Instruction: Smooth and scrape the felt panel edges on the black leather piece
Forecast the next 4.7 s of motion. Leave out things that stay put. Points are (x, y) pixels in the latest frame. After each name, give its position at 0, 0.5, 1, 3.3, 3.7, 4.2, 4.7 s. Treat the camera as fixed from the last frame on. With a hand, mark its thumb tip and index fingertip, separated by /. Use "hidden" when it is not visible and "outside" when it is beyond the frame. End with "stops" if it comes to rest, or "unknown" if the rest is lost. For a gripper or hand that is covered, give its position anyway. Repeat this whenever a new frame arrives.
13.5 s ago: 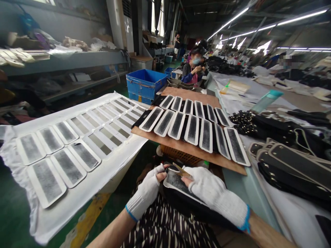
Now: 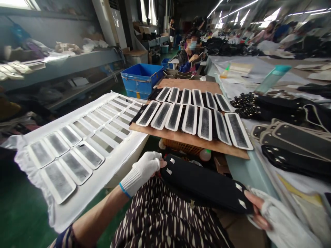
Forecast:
black leather piece with felt panel: (203, 185) (204, 184) (203, 184) (201, 184) (193, 180) (195, 180) (196, 179)
flat metal scraper: hidden hidden (241, 184) (242, 186) (246, 187) (251, 187) (251, 186)
left hand: (167, 164)/(161, 168) (166, 163)/(161, 168) (168, 164)/(162, 169) (162, 163)/(160, 166) (217, 203)/(219, 185) (217, 203)/(223, 186) (224, 203)/(229, 191)
right hand: (244, 186)/(239, 188) (245, 185)/(241, 191) (241, 193)/(240, 191) (246, 199)/(241, 190) (243, 193)/(241, 188) (247, 192)/(242, 189) (250, 193)/(245, 193)

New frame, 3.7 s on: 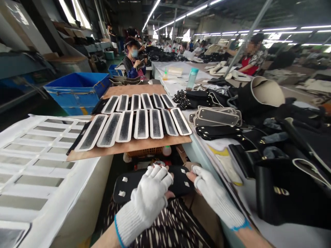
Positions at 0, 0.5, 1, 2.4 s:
left hand: (173, 195)/(173, 177) (173, 195)/(176, 176) (178, 191)/(181, 178) (165, 175)/(166, 163)

